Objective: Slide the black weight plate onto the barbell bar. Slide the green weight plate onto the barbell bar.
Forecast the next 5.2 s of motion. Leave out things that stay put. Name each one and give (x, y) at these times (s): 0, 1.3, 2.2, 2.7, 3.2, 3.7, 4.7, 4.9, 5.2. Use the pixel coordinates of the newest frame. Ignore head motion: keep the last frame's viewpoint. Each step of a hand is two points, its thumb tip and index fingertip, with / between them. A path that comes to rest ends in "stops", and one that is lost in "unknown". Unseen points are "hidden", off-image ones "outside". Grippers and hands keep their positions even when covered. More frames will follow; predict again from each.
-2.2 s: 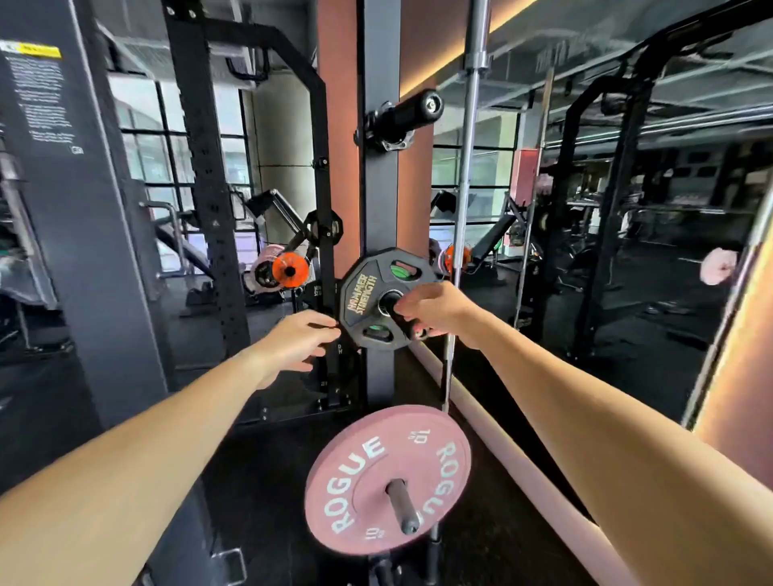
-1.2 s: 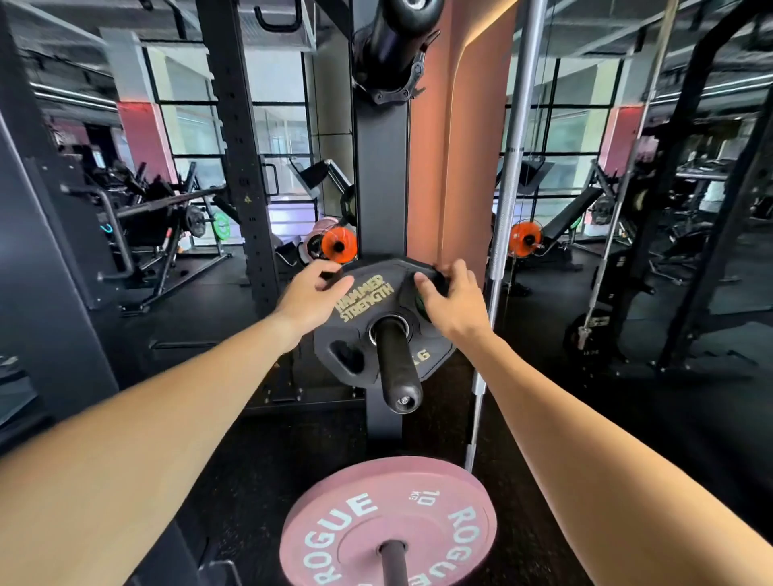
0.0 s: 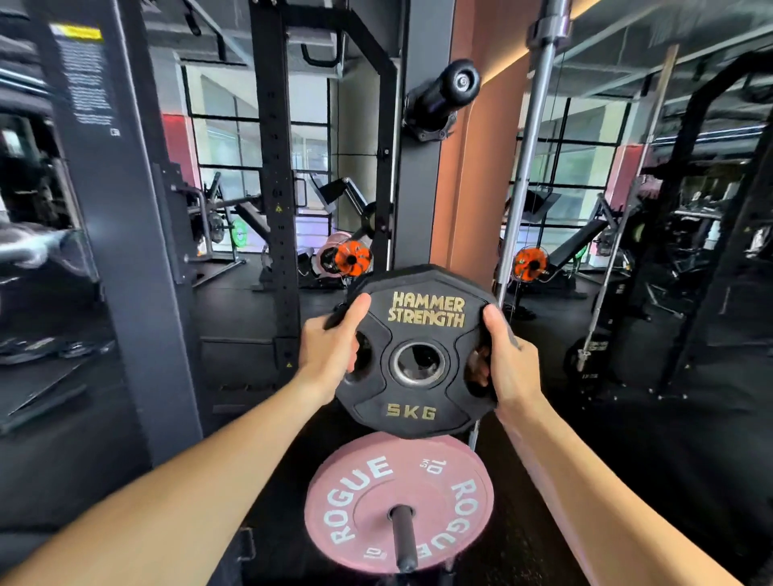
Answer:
black 5 kg weight plate: (418, 353) outside outside outside (2, 243) (11, 242) stops
left hand: (370, 298)/(349, 336) outside outside outside outside outside (233, 380)/(236, 384) (335, 377)/(333, 381) (376, 346)/(374, 337)
right hand: (485, 306)/(480, 353) outside outside outside (22, 201)/(83, 232) outside/(37, 219) (352, 393)/(338, 401) (448, 384)/(445, 388) (460, 355)/(463, 344)

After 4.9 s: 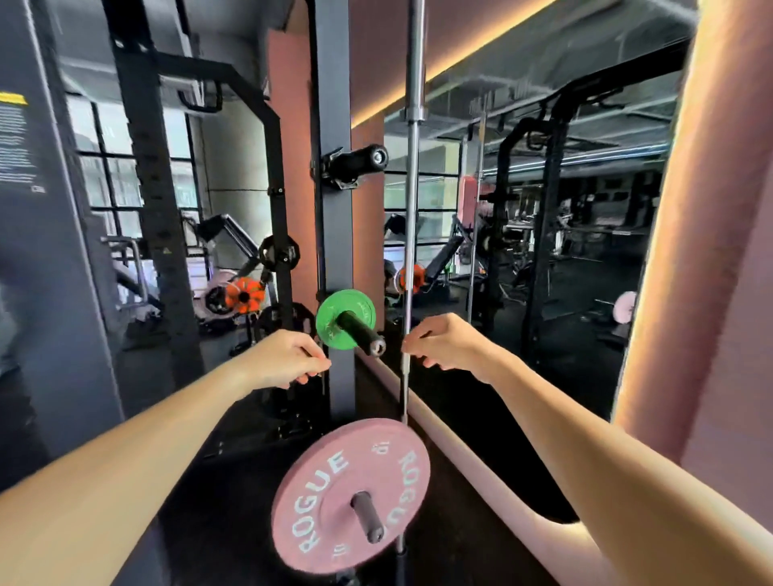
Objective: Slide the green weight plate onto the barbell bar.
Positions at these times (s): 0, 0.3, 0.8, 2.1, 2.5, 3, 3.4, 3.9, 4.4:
green weight plate: (345, 319) (345, 319) (345, 315) (354, 343) (176, 359) outside outside outside outside
left hand: (331, 361)/(327, 366) (346, 340)/(341, 336) (329, 316)/(315, 301) (332, 326)/(328, 312) (127, 335)/(122, 312) outside outside outside outside
right hand: (407, 347)/(407, 349) (404, 335)/(402, 329) (361, 308)/(362, 295) (369, 321)/(374, 318) (198, 324)/(208, 315) outside outside outside outside

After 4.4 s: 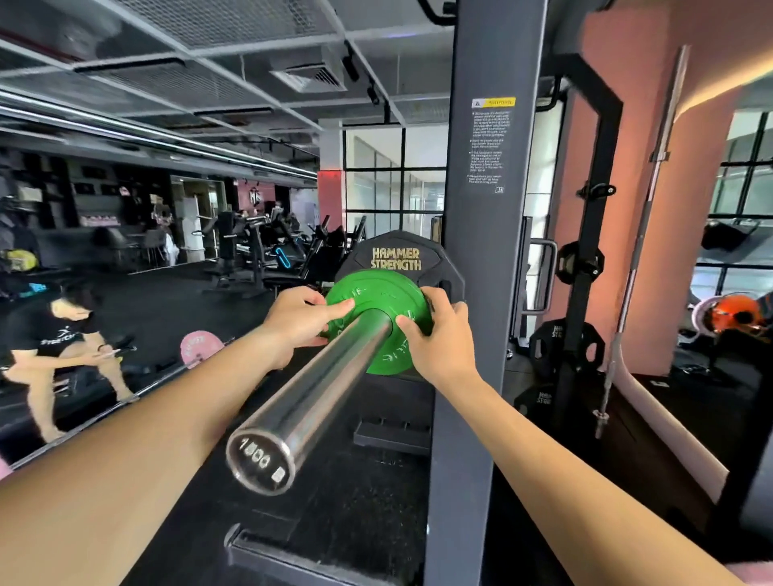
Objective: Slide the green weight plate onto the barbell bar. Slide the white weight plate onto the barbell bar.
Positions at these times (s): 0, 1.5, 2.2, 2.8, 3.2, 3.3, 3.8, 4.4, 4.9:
green weight plate: (378, 321) (399, 305) stops
small white weight plate: outside outside outside outside outside outside outside (334, 502) (283, 434)
left hand: (354, 303)/(333, 309) (609, 323)/(587, 324) outside outside outside outside outside (265, 469)/(272, 421) (237, 399)/(253, 367)
right hand: (401, 316)/(419, 290) (653, 408)/(664, 407) outside outside outside outside outside (389, 459)/(396, 444) (310, 415)/(319, 389)

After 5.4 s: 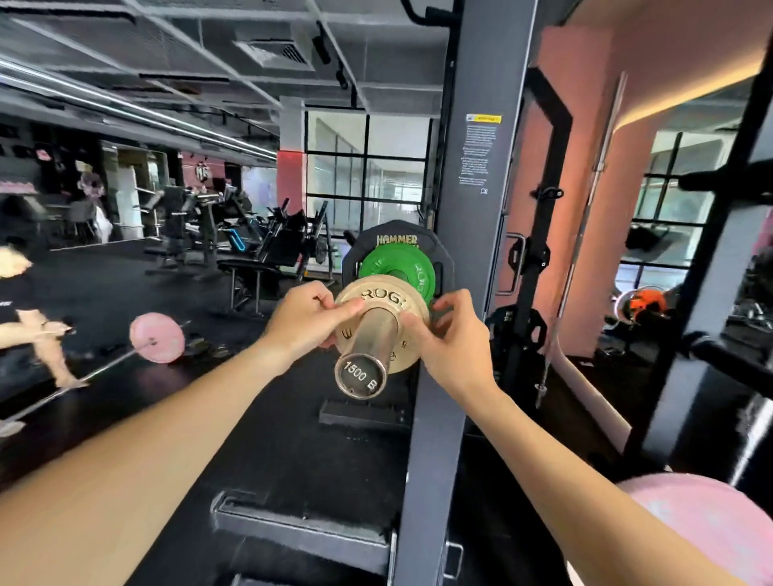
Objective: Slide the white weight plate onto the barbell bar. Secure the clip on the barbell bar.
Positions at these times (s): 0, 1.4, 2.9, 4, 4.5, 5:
small white weight plate: (380, 323) (394, 282) stops
black barbell clip: (742, 181) (742, 181) (742, 181) (749, 183) outside outside
left hand: (364, 301)/(334, 313) (373, 236)/(377, 250) outside outside outside outside
right hand: (405, 312)/(434, 315) (417, 264)/(421, 267) outside outside outside outside

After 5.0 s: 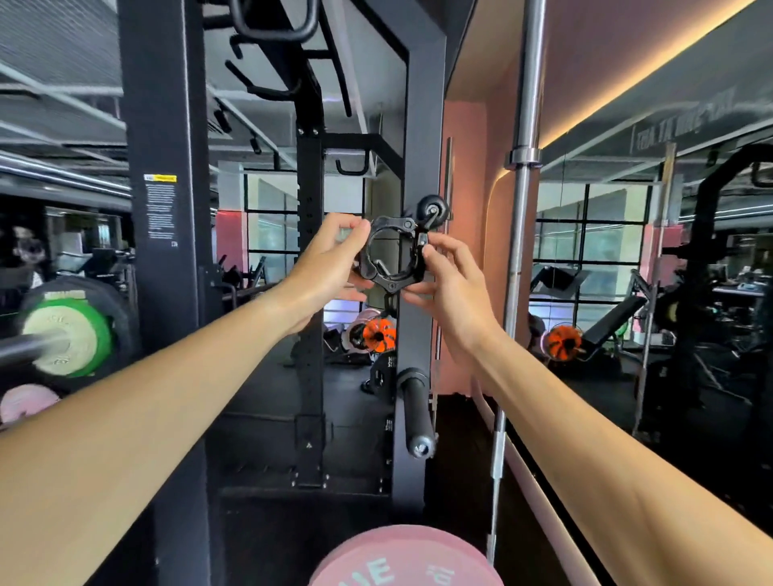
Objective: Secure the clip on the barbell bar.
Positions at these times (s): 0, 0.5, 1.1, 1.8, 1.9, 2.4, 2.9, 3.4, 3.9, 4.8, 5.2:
black barbell clip: (393, 254) (135, 286) outside outside outside outside outside (74, 342) stops
left hand: (360, 224)/(364, 232) (38, 249)/(60, 255) outside outside outside outside outside outside/(15, 337) (10, 334)/(26, 334) (5, 332)/(27, 334) (1, 333)/(18, 334)
right hand: (420, 252)/(417, 241) (109, 281)/(117, 263) outside outside outside outside outside (45, 336)/(47, 329) (39, 306)/(68, 329) (61, 337)/(59, 343) (59, 340)/(78, 347)

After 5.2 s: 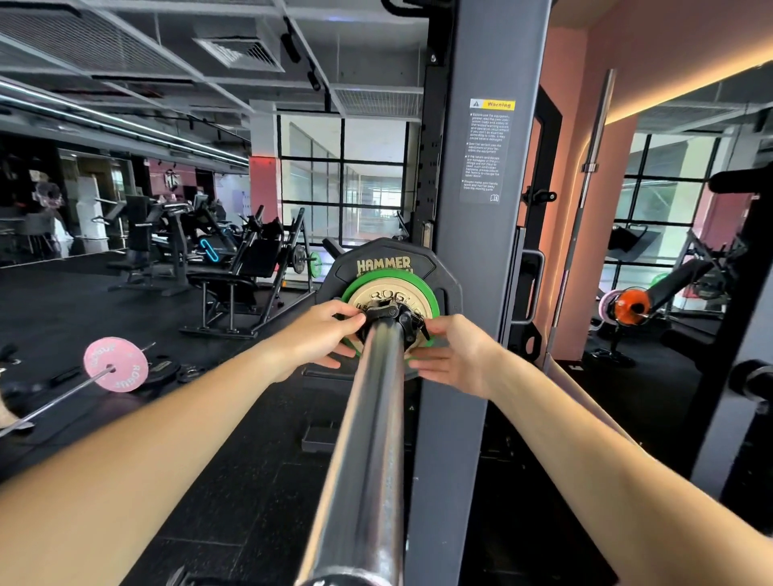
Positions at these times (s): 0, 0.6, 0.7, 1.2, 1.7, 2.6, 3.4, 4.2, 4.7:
left hand: (363, 317)/(363, 316) outside/(11, 359) outside outside (31, 292)/(39, 292) (180, 253)/(180, 252) (270, 237)/(271, 237) (350, 234)/(350, 233) (393, 235)/(393, 234)
right hand: (421, 326)/(420, 332) (70, 363)/(112, 350) outside/(32, 406) outside/(10, 393) (90, 301)/(100, 297) (202, 262)/(207, 261) (282, 242)/(286, 242) (357, 237)/(360, 237) (396, 237)/(399, 237)

